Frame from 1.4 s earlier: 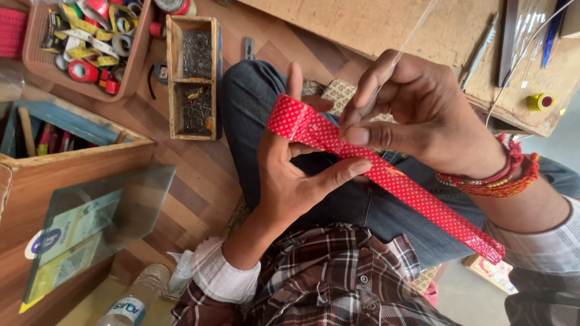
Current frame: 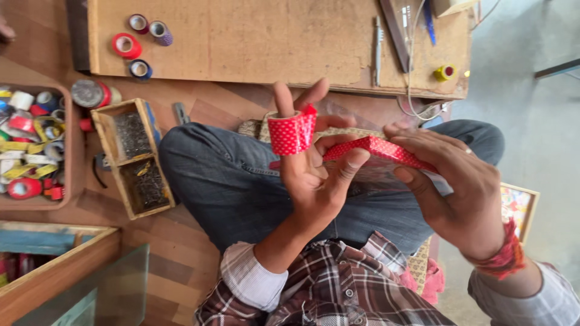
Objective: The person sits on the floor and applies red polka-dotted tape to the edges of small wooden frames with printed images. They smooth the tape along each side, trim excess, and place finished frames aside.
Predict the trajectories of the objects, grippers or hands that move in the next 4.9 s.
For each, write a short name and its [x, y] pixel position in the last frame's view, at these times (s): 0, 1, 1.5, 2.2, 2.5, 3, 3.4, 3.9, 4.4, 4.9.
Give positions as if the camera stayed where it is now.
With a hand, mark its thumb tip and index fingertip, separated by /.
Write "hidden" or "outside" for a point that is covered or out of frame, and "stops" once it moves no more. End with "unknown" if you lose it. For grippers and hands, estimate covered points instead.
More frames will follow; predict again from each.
red polka-dot tape roll: [290, 132] [289, 110] [300, 97] [223, 92] [221, 93] [130, 107] [162, 111] [169, 65] [174, 61] [174, 61]
picture frame with red taped edges: [376, 163] [368, 168] [358, 170] [373, 160] [356, 157] [276, 70] outside outside stops
left hand: [360, 154]/[279, 93] [357, 145]/[285, 74] [363, 134]/[295, 63] [288, 111]/[218, 65] [275, 105]/[214, 62] [153, 99]/[129, 86] [192, 110]/[162, 90] [196, 73]/[176, 69] [206, 105]/[184, 83] [213, 109]/[195, 108]
right hand: [396, 170]/[401, 139] [368, 155]/[383, 120] [368, 155]/[371, 121] [425, 186]/[432, 163] [414, 178]/[429, 166] [345, 127]/[343, 122] outside [332, 52]/[331, 36] [355, 43]/[365, 21] [511, 146]/[528, 144]

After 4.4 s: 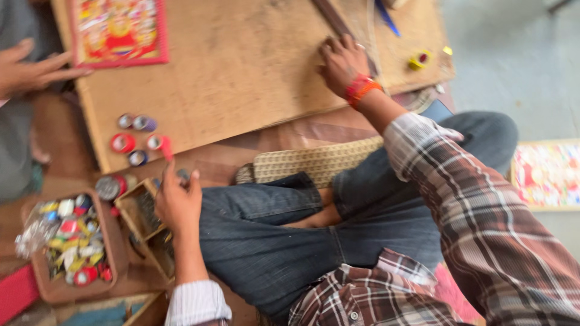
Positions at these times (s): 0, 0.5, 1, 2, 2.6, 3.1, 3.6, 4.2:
plain wooden picture frame: [549, 175] [549, 175] [577, 165] [454, 18] [257, 91] [261, 92] [254, 103] [254, 103]
clear glass sheet: outside outside outside outside outside outside outside [348, 193]
left hand: [196, 173]/[172, 160] [207, 170]/[193, 173] [213, 161]/[192, 171] [177, 200]/[151, 191] outside/[177, 317] outside/[158, 317] outside [238, 128]/[215, 102]
right hand: [314, 70]/[316, 46] [529, 115]/[549, 106] [514, 173]/[532, 167] [450, 81]/[457, 66] [309, 78]/[300, 72] [311, 129]/[296, 121] [300, 133]/[291, 119] [400, 163]/[370, 114]

